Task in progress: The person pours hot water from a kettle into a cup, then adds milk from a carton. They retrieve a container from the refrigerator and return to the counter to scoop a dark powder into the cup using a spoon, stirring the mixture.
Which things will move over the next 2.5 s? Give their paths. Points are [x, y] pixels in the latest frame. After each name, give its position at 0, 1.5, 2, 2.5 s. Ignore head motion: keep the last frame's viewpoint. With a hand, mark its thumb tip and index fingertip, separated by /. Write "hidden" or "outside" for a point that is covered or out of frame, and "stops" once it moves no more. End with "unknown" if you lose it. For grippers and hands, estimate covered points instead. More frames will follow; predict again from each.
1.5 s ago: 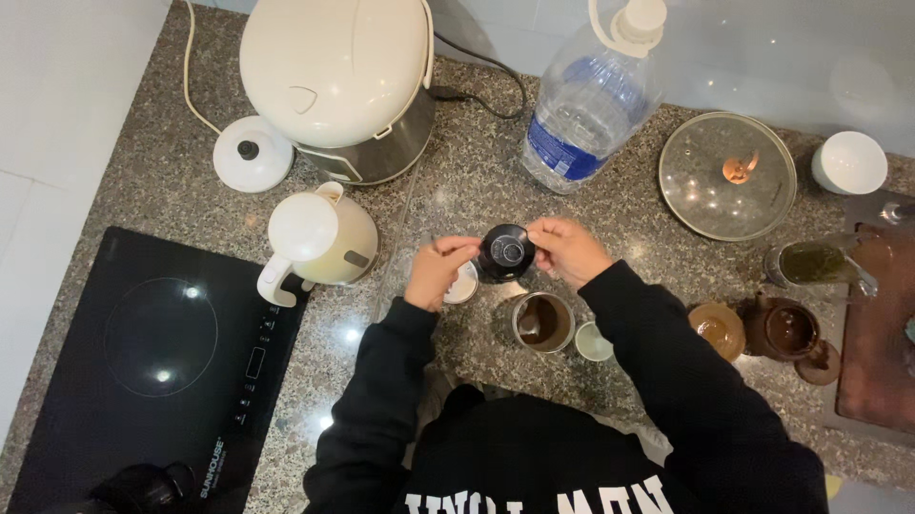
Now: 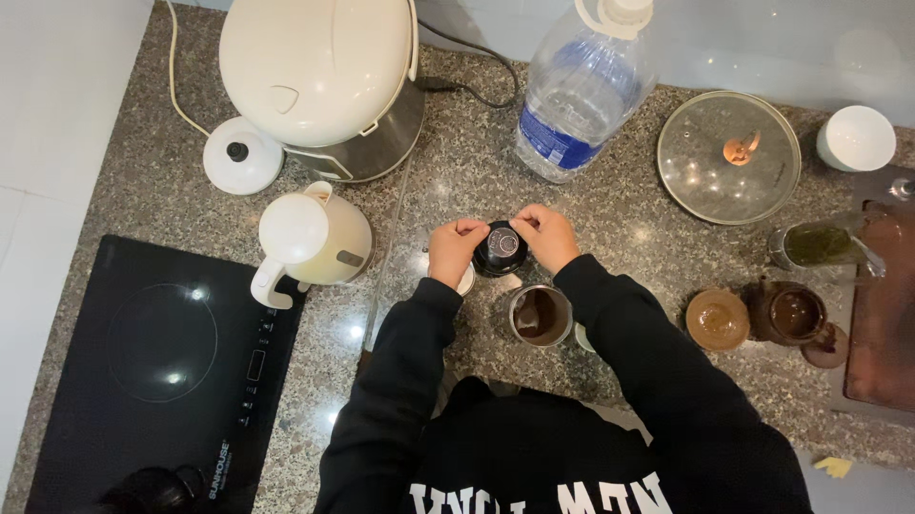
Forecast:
small metal filter press insert: hidden [491, 251] [487, 279] [453, 263]
left hand: [495, 233]/[490, 231] [445, 222]/[484, 209] [470, 290]/[481, 280] [466, 263]/[460, 249]
right hand: [511, 226]/[514, 228] [512, 254]/[506, 235] [501, 284]/[501, 282] [538, 243]/[533, 228]

